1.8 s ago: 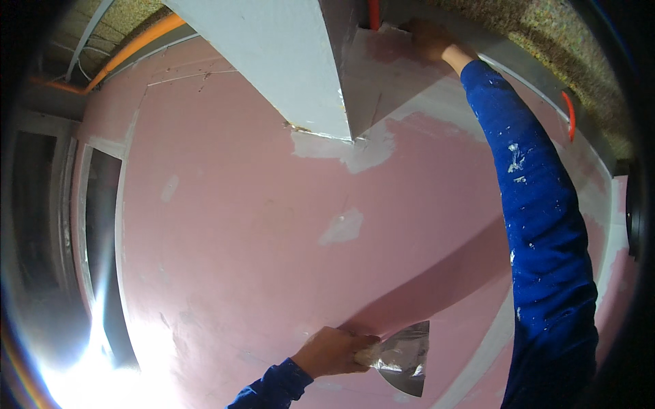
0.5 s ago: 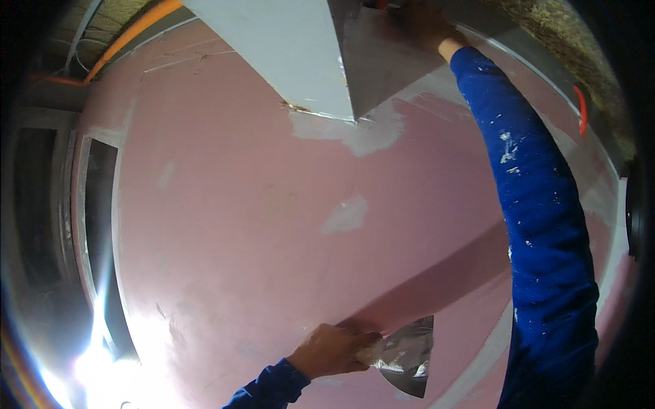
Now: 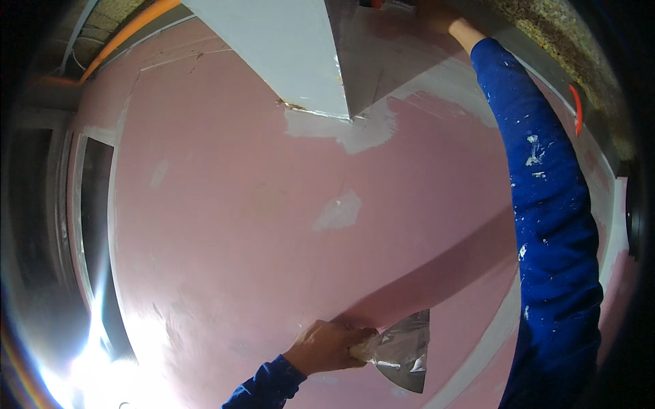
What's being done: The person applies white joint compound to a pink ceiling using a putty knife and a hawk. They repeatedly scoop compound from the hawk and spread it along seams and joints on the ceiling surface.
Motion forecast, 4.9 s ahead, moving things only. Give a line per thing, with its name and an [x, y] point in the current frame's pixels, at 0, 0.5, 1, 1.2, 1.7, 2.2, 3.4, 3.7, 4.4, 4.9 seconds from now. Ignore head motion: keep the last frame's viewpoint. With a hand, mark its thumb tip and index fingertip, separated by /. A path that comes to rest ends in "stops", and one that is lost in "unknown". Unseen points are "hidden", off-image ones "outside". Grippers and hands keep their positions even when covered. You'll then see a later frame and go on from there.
wide triangular putty knife: [397, 351] [401, 355] [401, 353] [402, 354] [400, 353] [393, 353] [360, 355] [364, 359] stops
rectangular metal scraper: [401, 5] [382, 6] hidden hidden hidden [437, 16] [529, 81] [530, 79] [538, 76] [528, 78]
left hand: [360, 361]/[374, 332] [361, 365]/[375, 336] [363, 364]/[378, 333] [362, 365]/[378, 334] [363, 365]/[378, 334] [358, 361]/[372, 334] [335, 364]/[338, 333] [337, 362]/[345, 339] [341, 366]/[346, 336] [345, 363]/[343, 323]
right hand: [406, 11]/[416, 15] [387, 18]/[402, 17] [391, 12]/[407, 14] [382, 13]/[398, 14] [401, 8]/[404, 5] [448, 19]/[439, 12] [540, 99]/[530, 75] [549, 100]/[535, 80] [551, 96]/[537, 74] [540, 91]/[528, 68]

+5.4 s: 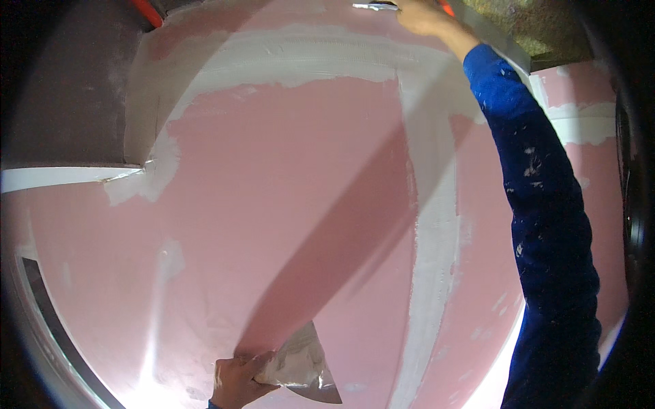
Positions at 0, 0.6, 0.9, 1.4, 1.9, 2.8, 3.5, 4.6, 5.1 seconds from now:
wide triangular putty knife: [299, 365] [301, 367] [301, 369] [304, 365] [307, 364] [312, 366] [311, 364] outside outside
rectangular metal scraper: [378, 5] [354, 11] hidden hidden hidden hidden hidden outside [472, 379]
left hand: [278, 382]/[266, 354] [275, 383]/[270, 352] [282, 382]/[272, 354] [285, 385]/[273, 356] [290, 383]/[278, 352] [289, 383]/[277, 356] [289, 380]/[281, 353] outside outside
right hand: [396, 12]/[383, 2] [365, 12]/outside [377, 5]/[373, 5] [366, 4]/outside [359, 6]/outside outside [362, 19]/[339, 14] outside [464, 396]/[457, 386]

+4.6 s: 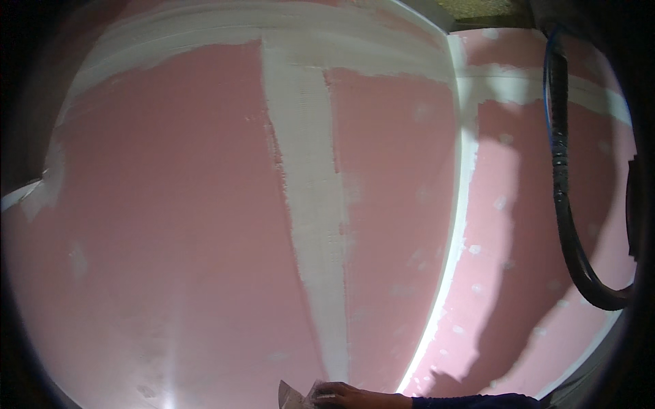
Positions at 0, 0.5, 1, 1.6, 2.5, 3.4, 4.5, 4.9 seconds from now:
wide triangular putty knife: [295, 397] [306, 403] [314, 388] [316, 387] [286, 374] [253, 342] [264, 350] [268, 349]
rectangular metal scraper: [315, 395] [401, 342] [373, 390] [377, 391] [399, 350] outside outside outside
left hand: outside outside outside/[292, 395] outside/[294, 394] [272, 399]/[258, 378] [227, 369]/[213, 338] [239, 372]/[220, 341] [241, 372]/[221, 341]
right hand: outside/[312, 401] [396, 360]/[386, 350] [383, 388]/[356, 394] [390, 385]/[363, 394] [399, 349]/[377, 344] outside outside outside

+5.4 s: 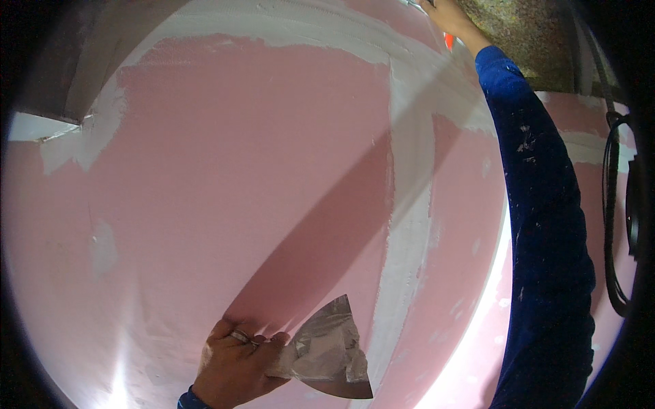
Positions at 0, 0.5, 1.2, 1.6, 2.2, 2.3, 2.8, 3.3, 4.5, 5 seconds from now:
wide triangular putty knife: [326, 351] [326, 354] [326, 351] [329, 353] [329, 349] [328, 349] [325, 344] [327, 342] [373, 332] [365, 315]
rectangular metal scraper: [417, 3] [415, 8] [410, 2] [387, 2] [413, 5] [408, 3] [423, 16] [485, 201] [408, 374] [399, 368]
left hand: [293, 374]/[283, 337] [284, 359]/[281, 344] [293, 373]/[282, 338] [289, 370]/[282, 339] [292, 372]/[282, 339] [294, 372]/[281, 338] [287, 372]/[284, 340] [285, 358]/[285, 336] [326, 370]/[330, 337] [322, 348]/[320, 316]
right hand: [423, 2]/outside [416, 8]/[415, 1] [415, 5]/[415, 1] [403, 14]/outside [423, 8]/[421, 3] [417, 12]/[414, 6] [435, 35]/[438, 30] [501, 223]/[490, 196] [425, 390]/[405, 364] [413, 383]/[397, 354]

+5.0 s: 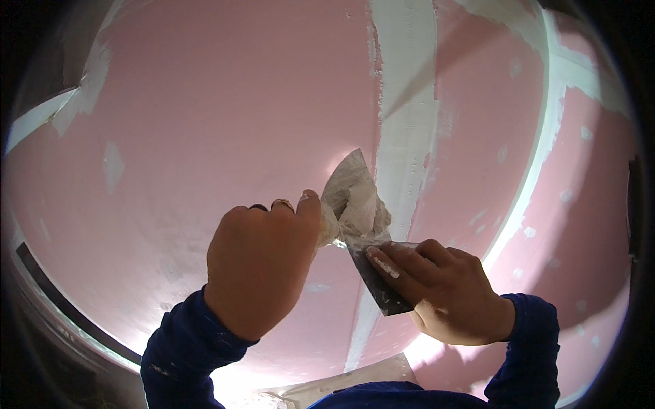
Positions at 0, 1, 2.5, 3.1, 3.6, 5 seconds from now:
wide triangular putty knife: [351, 204] [334, 199] [341, 205] [350, 206] [350, 205] [359, 207]
rectangular metal scraper: [385, 274] [431, 266] hidden hidden hidden hidden
left hand: [303, 238]/[300, 202] [289, 244]/[274, 197] [306, 229]/[294, 194] [306, 231]/[294, 196] [304, 229]/[294, 194] [309, 237]/[300, 197]
right hand: [401, 298]/[381, 256] [452, 278]/[417, 267] unknown

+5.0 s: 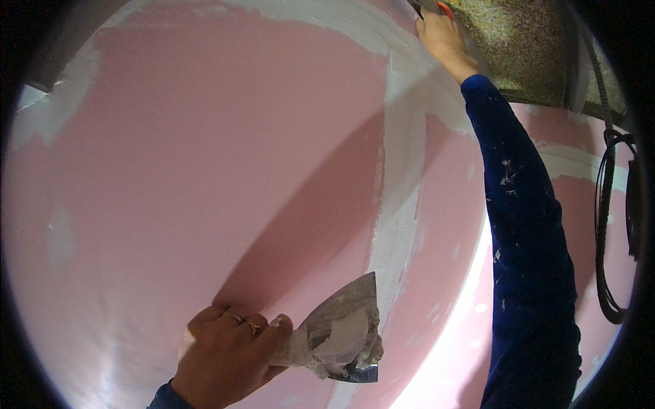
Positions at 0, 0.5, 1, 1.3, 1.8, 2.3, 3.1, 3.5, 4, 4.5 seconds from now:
wide triangular putty knife: [341, 332] [341, 330] [345, 322] [347, 318] [349, 313] [356, 313] [345, 300] [341, 297] [350, 297] [353, 295]
rectangular metal scraper: [420, 7] [443, 13] [430, 14] [431, 19] [423, 14] [415, 14] [461, 40] [449, 55] [442, 51] [407, 19]
left hand: [285, 363]/[277, 325] [285, 360]/[278, 323] [296, 351]/[286, 316] [300, 346]/[292, 312] [302, 341]/[297, 307] [304, 344]/[298, 307] [306, 324]/[296, 294] [306, 327]/[299, 293] [315, 325]/[305, 295] [315, 322]/[305, 296]
right hand: [422, 20]/[428, 18] [447, 22]/[450, 25] [436, 19]/[441, 24] [436, 27]/[442, 29] [433, 19]/[434, 26] [421, 24]/[423, 27] [469, 28]/[455, 28] [440, 43]/[441, 43] [431, 28]/[433, 32] outside

